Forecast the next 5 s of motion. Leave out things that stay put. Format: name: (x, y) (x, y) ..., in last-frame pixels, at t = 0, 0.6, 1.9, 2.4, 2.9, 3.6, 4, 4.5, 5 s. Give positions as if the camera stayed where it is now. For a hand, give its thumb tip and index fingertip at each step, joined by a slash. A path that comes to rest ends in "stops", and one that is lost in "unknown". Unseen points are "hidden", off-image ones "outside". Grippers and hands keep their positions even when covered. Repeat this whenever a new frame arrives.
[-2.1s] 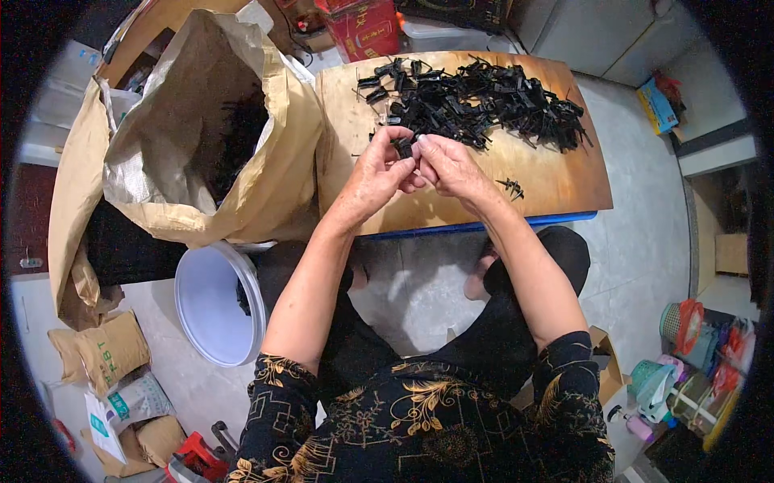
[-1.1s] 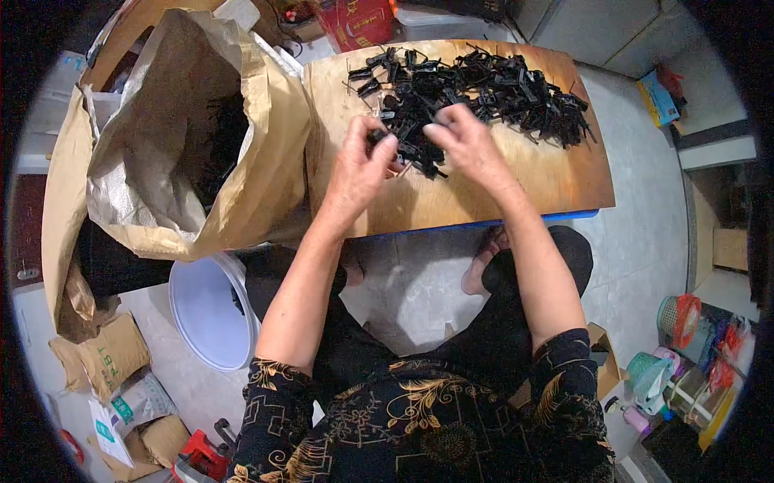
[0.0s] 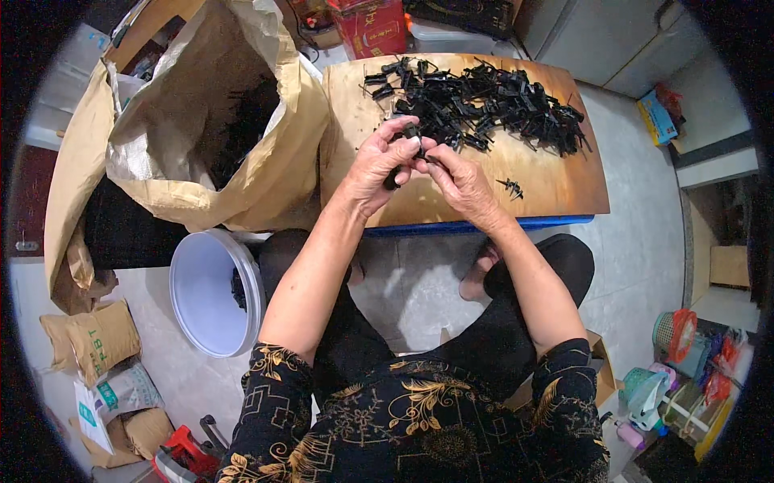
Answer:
small metal blade tool: hidden hidden (441, 137) (445, 143) (427, 147) (417, 143) (464, 134) (489, 141) hidden
black plastic part: (414, 139) (411, 148) (405, 141) (419, 160) (417, 145) (412, 144) (401, 130) (384, 166) (400, 181)
left hand: (416, 140)/(416, 119) (427, 157)/(417, 139) (404, 139)/(409, 121) (425, 160)/(436, 145) (420, 154)/(420, 133) (415, 153)/(418, 131) (405, 135)/(404, 119) (387, 134)/(387, 141) (410, 135)/(419, 133)
right hand: (429, 163)/(427, 153) (429, 154)/(425, 157) (430, 147)/(424, 146) (429, 155)/(429, 157) (433, 147)/(418, 149) (420, 146)/(409, 141) (453, 142)/(464, 127) (485, 145)/(492, 144) (439, 165)/(439, 160)

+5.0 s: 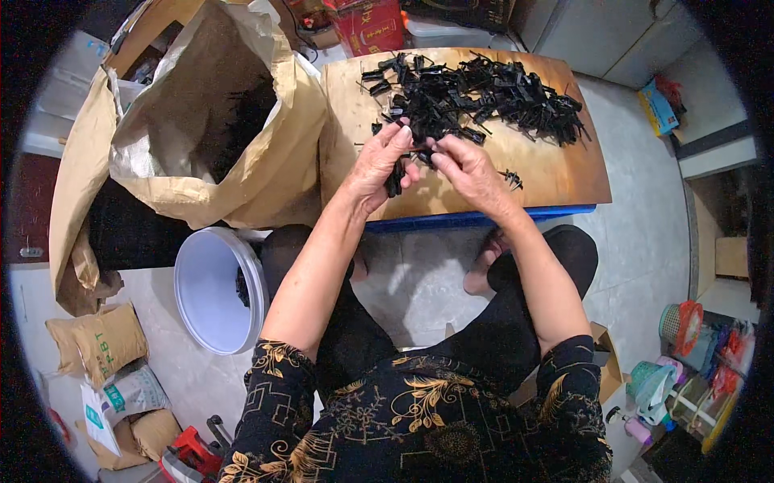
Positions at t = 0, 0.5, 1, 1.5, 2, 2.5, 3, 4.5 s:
small metal blade tool: hidden hidden hidden hidden (430, 139) (443, 136) (440, 137) (413, 137)
black plastic part: (422, 151) (401, 136) (406, 146) (409, 148) (397, 131) (413, 153) (419, 156) (407, 137)
left hand: (405, 126)/(415, 126) (410, 135)/(410, 122) (425, 155)/(416, 139) (415, 155)/(410, 139) (399, 130)/(397, 112) (409, 150)/(420, 134) (424, 160)/(430, 143) (411, 152)/(412, 126)
right hand: (437, 156)/(436, 152) (424, 163)/(421, 153) (425, 149)/(420, 154) (418, 154)/(416, 157) (424, 146)/(420, 145) (430, 145)/(421, 142) (426, 144)/(422, 147) (415, 138)/(405, 139)

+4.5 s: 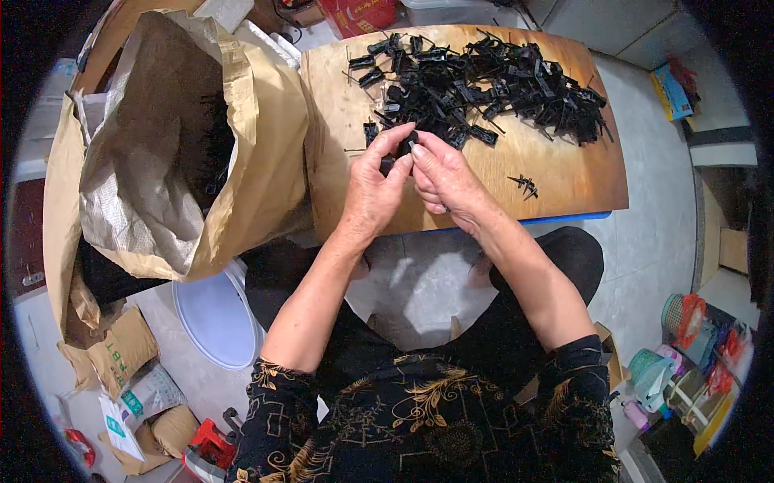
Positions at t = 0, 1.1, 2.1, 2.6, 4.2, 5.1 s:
small metal blade tool: (412, 144) hidden hidden (510, 90) (444, 105) hidden
black plastic part: (405, 144) (300, 227) hidden hidden hidden hidden
black plastic part: hidden hidden hidden (437, 170) (422, 125) (406, 133)
left hand: (411, 161)/(410, 129) (299, 246)/(291, 211) (294, 282)/(299, 264) (441, 138)/(445, 136) (436, 140)/(430, 108) (417, 140)/(406, 121)
right hand: (415, 147)/(403, 145) (476, 135)/(480, 109) (500, 110)/(513, 108) (505, 97)/(512, 99) (443, 112)/(430, 107) (417, 132)/(420, 144)

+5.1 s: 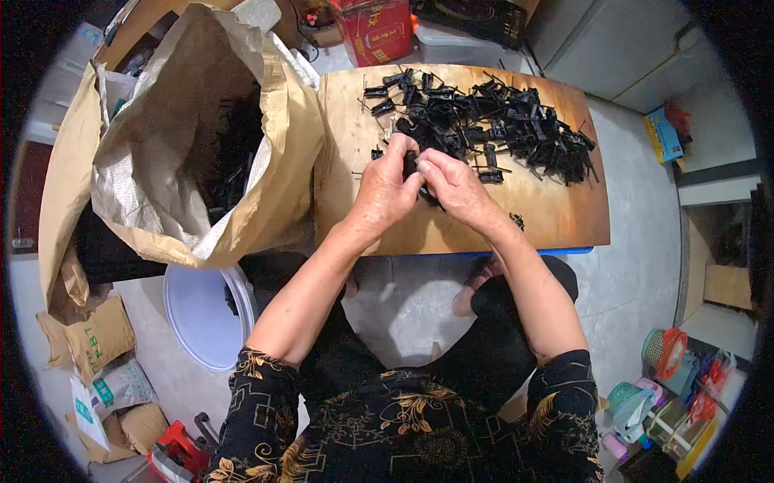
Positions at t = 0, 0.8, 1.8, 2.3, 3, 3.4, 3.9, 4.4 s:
small metal blade tool: hidden (455, 161) (425, 153) (425, 152) hidden hidden hidden hidden
black plastic part: (410, 163) (430, 178) (421, 149) (416, 154) (410, 181) (410, 217) (402, 216) (404, 208)
black plastic part: (490, 155) (490, 155) (490, 155) (490, 155) (490, 155) (452, 179) (438, 190) (425, 163)
left hand: (419, 170)/(412, 153) (431, 172)/(448, 150) (422, 158)/(428, 138) (423, 159)/(428, 136) (409, 154)/(411, 160) (434, 168)/(443, 186) (435, 171)/(441, 186) (438, 175)/(422, 152)
right hand: (421, 164)/(422, 175) (439, 170)/(432, 163) (432, 152)/(420, 144) (428, 154)/(417, 150) (497, 178)/(496, 166) (467, 183)/(461, 164) (448, 188)/(440, 172) (448, 171)/(439, 169)

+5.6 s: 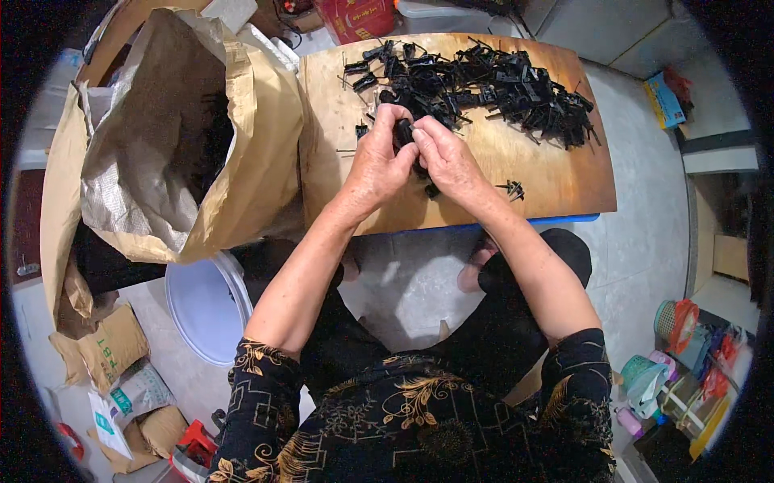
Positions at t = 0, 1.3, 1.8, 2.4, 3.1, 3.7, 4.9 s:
small metal blade tool: hidden (430, 127) (419, 133) hidden hidden (456, 148) (417, 150)
black plastic part: hidden hidden hidden hidden (380, 187) hidden (384, 207)
black plastic part: (403, 133) (415, 139) (414, 130) (397, 111) (386, 172) hidden hidden
black plastic part: (432, 190) (432, 190) (432, 190) (432, 190) (455, 161) (433, 165) (401, 146)
left hand: (416, 146)/(404, 123) (419, 150)/(424, 125) (415, 143)/(419, 121) (402, 122)/(400, 94) (393, 121)/(398, 136) (435, 180)/(431, 119) (424, 157)/(415, 138)
right hand: (415, 133)/(412, 136) (431, 129)/(418, 136) (422, 135)/(410, 131) (430, 128)/(431, 131) (473, 171)/(478, 169) (447, 172)/(447, 167) (427, 147)/(424, 164)

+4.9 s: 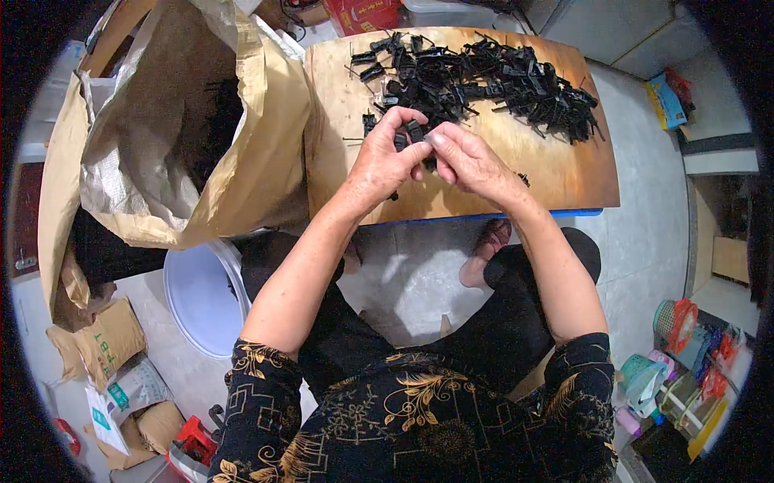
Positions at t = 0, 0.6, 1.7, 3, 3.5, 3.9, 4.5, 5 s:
small metal blade tool: (427, 138) hidden hidden (425, 119) (416, 123) (460, 128) (427, 123) hidden
black plastic part: (393, 194) hidden (391, 207) (396, 190) (286, 225) (209, 256) hidden hidden
black plastic part: hidden hidden (393, 187) hidden hidden (212, 242) hidden hidden
black plastic part: (412, 133) (406, 135) (431, 165) (419, 119) (406, 127) (214, 232) hidden hidden
left hand: (434, 145)/(425, 127) (419, 145)/(411, 126) (431, 159)/(445, 135) (424, 133)/(426, 109) (413, 135)/(416, 111) (219, 254)/(211, 233) (215, 282)/(208, 265) (416, 151)/(405, 125)
right hand: (438, 135)/(434, 153) (419, 135)/(421, 148) (442, 145)/(430, 148) (430, 121)/(419, 116) (420, 124)/(406, 120) (449, 136)/(453, 129) (420, 135)/(427, 128) (414, 126)/(419, 125)

